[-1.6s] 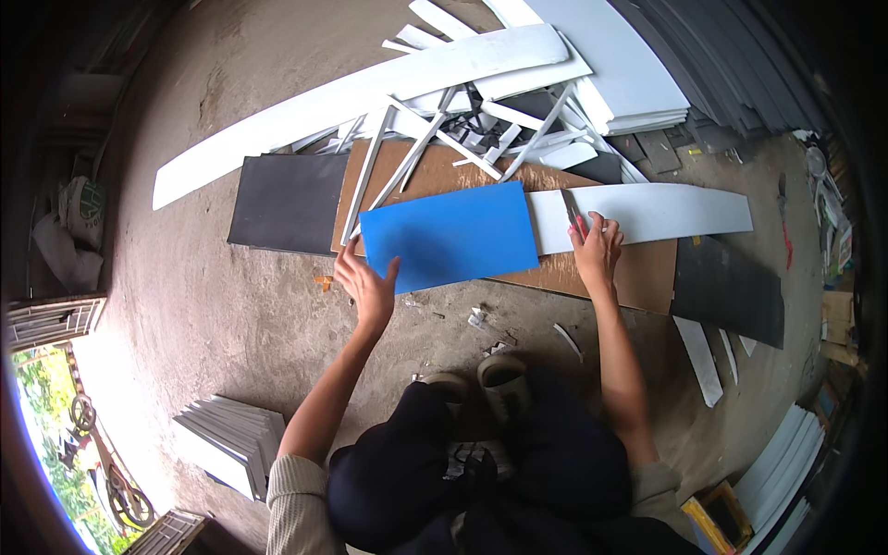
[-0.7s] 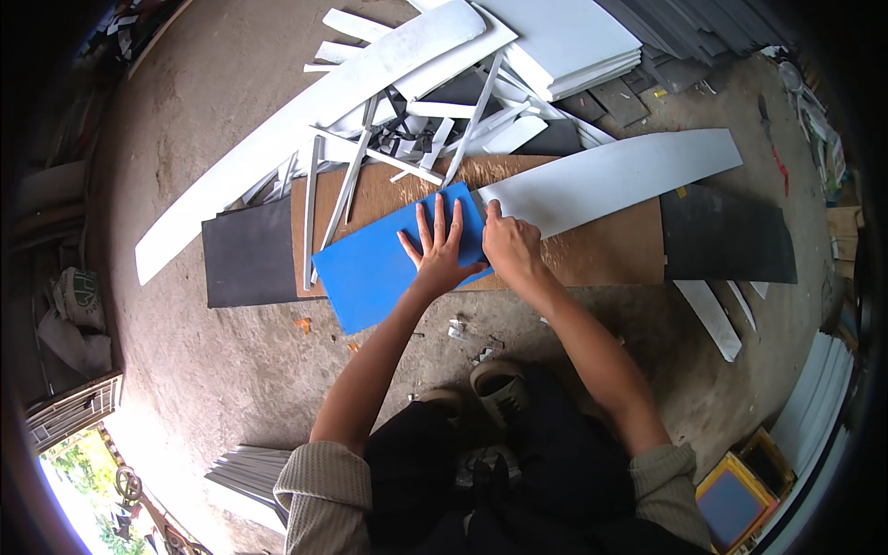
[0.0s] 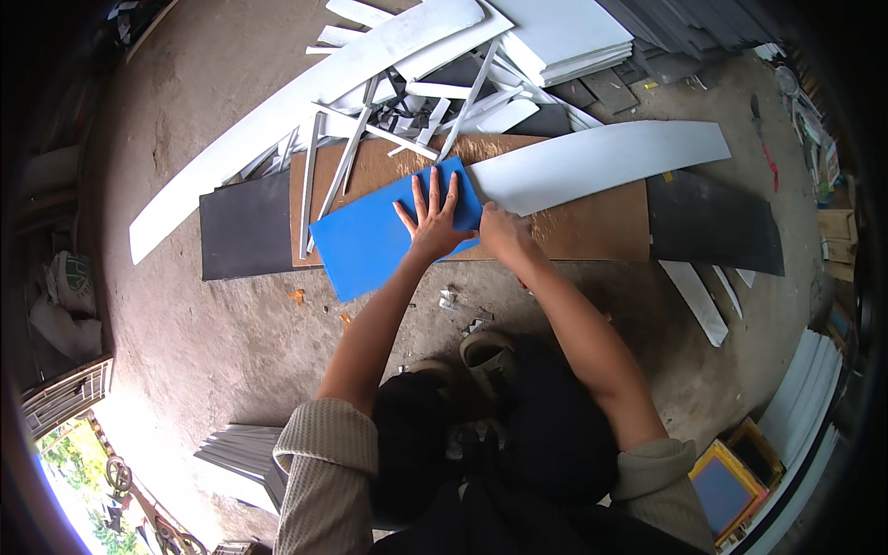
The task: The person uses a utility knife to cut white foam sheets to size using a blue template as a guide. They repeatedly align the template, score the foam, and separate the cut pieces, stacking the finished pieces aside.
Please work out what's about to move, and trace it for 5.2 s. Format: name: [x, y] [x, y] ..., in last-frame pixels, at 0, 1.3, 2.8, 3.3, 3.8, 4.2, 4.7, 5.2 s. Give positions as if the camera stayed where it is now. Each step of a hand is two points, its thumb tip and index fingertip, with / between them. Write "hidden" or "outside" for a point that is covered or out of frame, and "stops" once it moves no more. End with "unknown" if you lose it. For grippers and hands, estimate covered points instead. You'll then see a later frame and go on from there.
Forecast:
blue rectangular template: [395, 226] [398, 228] [361, 214] [370, 212] [375, 241] [388, 228] [392, 247] [392, 251]
red utility knife: [497, 228] [501, 239] [502, 169] [504, 190] stops
white rectangular foam piece: hidden hidden hidden hidden [365, 222] [368, 213] stops
left hand: [478, 240]/[456, 176] [477, 239]/[452, 176] [327, 235]/[288, 219] [314, 239]/[291, 229] [295, 260]/[282, 251] [322, 265]/[301, 253] [334, 293]/[318, 277] [337, 298]/[320, 282]
right hand: [486, 223]/[492, 219] [490, 238]/[496, 233] [506, 176]/[522, 158] [438, 200]/[449, 188] [470, 199]/[472, 182] [468, 201]/[474, 181] [463, 218]/[472, 187] [464, 217]/[470, 187]

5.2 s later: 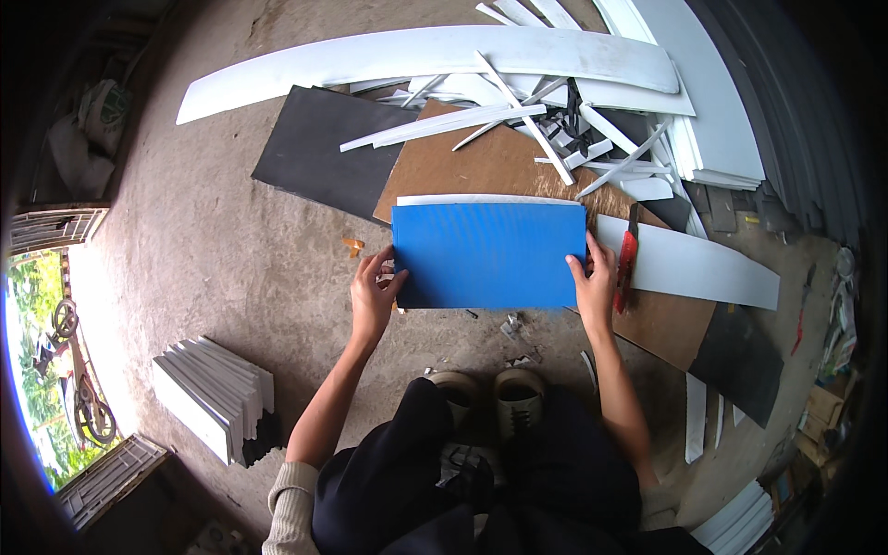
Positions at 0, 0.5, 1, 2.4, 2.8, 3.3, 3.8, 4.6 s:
blue rectangular template: [488, 255] [490, 250] [488, 248] [439, 231] [438, 236] [432, 227] stops
left hand: [405, 273]/[393, 247] [405, 264]/[394, 238] [405, 259]/[393, 234] [419, 246]/[404, 217] [423, 249]/[411, 228] [403, 222]/[392, 213] [401, 224]/[386, 212] [405, 220]/[387, 208]
right hand: [570, 259]/[589, 234] [568, 255]/[586, 232] [567, 255]/[585, 233] [528, 260]/[522, 241] [500, 234]/[500, 225] [489, 214]/[490, 206] [483, 214]/[484, 207] [489, 210]/[491, 204]

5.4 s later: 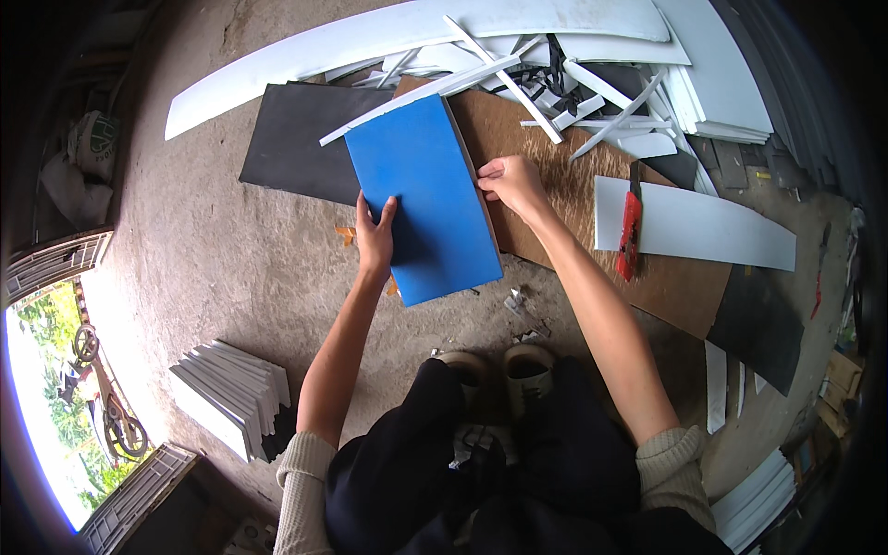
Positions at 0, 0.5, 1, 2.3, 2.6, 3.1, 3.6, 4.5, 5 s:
red utility knife: [630, 225] [630, 225] [630, 225] [630, 225] [630, 225] [630, 225] [631, 199] [476, 178] [491, 201]
left hand: [392, 198]/[370, 186] [390, 197]/[366, 188] [392, 197]/[367, 187] [394, 199]/[359, 191] [403, 202]/[353, 189] [460, 241]/[443, 145] [463, 238]/[439, 141] unknown
right hand: [479, 182]/[480, 175] [477, 181]/[478, 175] [478, 181]/[479, 175] [471, 178]/[479, 174] [462, 186]/[480, 174] [464, 185]/[480, 175] [613, 208]/[638, 194] [449, 131]/[461, 125] [466, 162]/[477, 164]

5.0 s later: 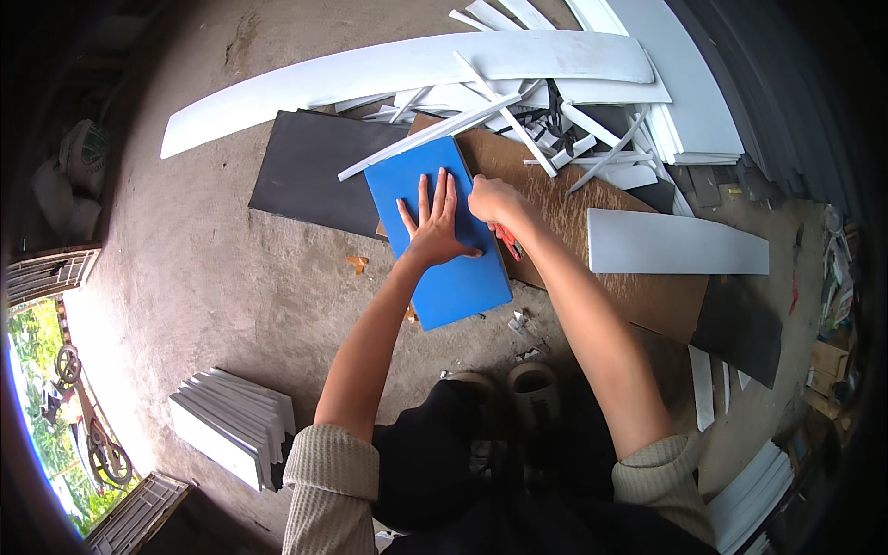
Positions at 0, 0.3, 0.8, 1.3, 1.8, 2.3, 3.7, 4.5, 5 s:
blue rectangular template: [438, 232] [441, 231] [440, 232] [441, 231] [442, 231] [440, 233] [442, 231] [418, 229] [409, 238]
red utility knife: [501, 232] [532, 318] [553, 333] [489, 212] [523, 294] [539, 318] [531, 256] [555, 226] [617, 253]
white rectangular foam piece: hidden hidden hidden hidden hidden hidden hidden [495, 199] [550, 205]
right hand: [477, 195]/[485, 196] [508, 275]/[514, 267] [527, 291]/[531, 281] [462, 162]/[471, 158] [501, 254]/[503, 247] [522, 308]/[531, 295] [512, 237]/[520, 239] [534, 213]/[546, 213] [596, 228]/[609, 239]

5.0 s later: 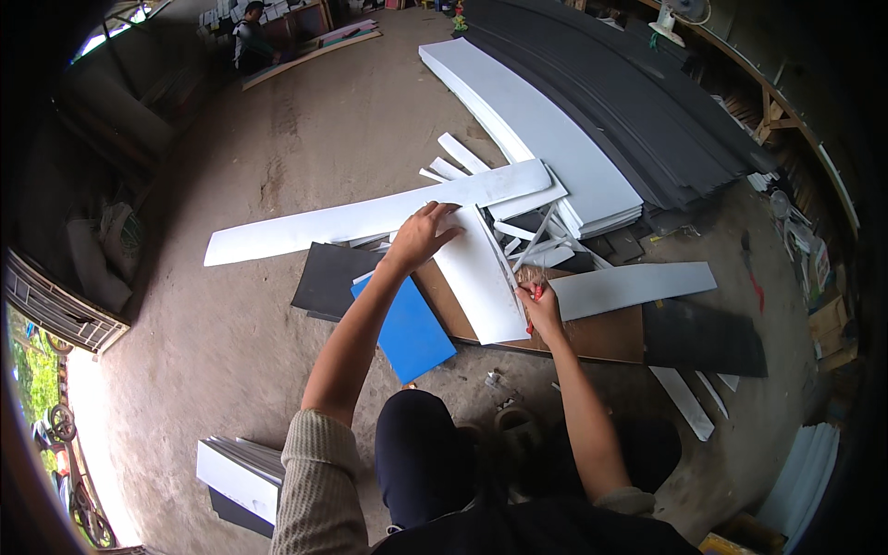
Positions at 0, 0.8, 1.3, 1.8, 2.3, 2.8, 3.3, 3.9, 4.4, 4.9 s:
red utility knife: [536, 297] [554, 290] [546, 298] [547, 309] [540, 316] [518, 331] [514, 336] [510, 347] [517, 361] [564, 289]
white rectangular foam piece: [481, 275] [495, 301] [499, 305] [500, 307] [501, 312] [499, 316] [504, 313] [509, 311] [489, 319] [484, 269]
thin white foam offcut: hidden hidden hidden hidden hidden hidden hidden hidden [497, 303] [475, 232]
left hand: [463, 231]/[455, 207] [502, 272]/[500, 244] [508, 271]/[515, 253] [508, 271]/[511, 255] [509, 273]/[511, 262] [527, 288]/[519, 268] [524, 286]/[518, 269] [528, 285]/[519, 274] [504, 269]/[493, 258] [458, 236]/[438, 239]
right hand: [521, 288]/[532, 292] [542, 293]/[548, 287] [538, 307]/[546, 303] [537, 317]/[543, 314] [530, 326]/[537, 324] [513, 343]/[520, 342] [512, 354]/[517, 350] [504, 362]/[512, 356] [513, 371]/[520, 365] [566, 293]/[576, 291]

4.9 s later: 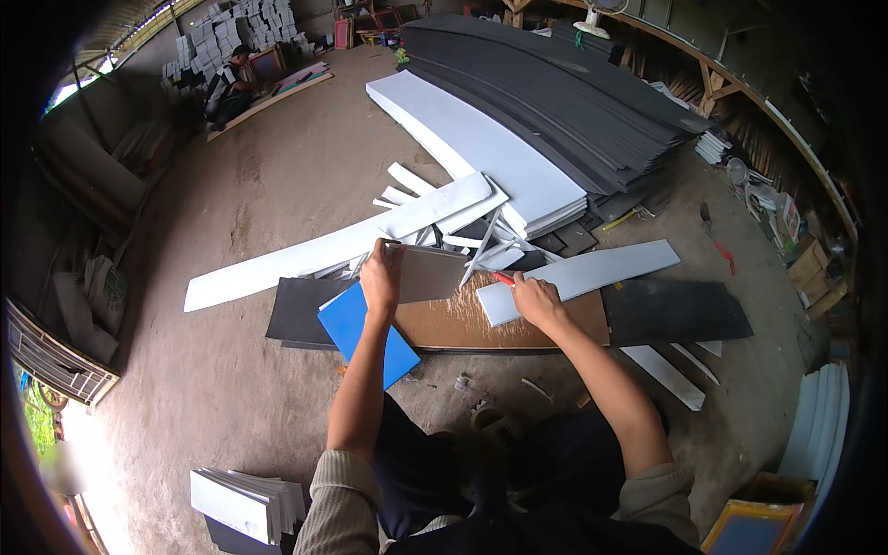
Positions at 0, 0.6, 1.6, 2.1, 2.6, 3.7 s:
red utility knife: [505, 280] [578, 243] [573, 262] [471, 270] [417, 291] [414, 349]
white rectangular foam piece: [427, 273] [465, 281] [478, 272] [357, 247] [311, 325] [227, 513]
thin white foam offcut: [430, 250] [461, 244] [427, 215] [412, 203] stops
left hand: [399, 246]/[383, 252] [394, 244]/[396, 247] [401, 247]/[396, 236] [343, 287]/[333, 284] [315, 378]/[306, 381] [263, 516]/[249, 523]
right hand: [513, 287]/[523, 284] [552, 253]/[561, 255] [577, 252]/[577, 251] [471, 285]/[483, 277] [419, 321]/[419, 304] [283, 475]/[275, 467]

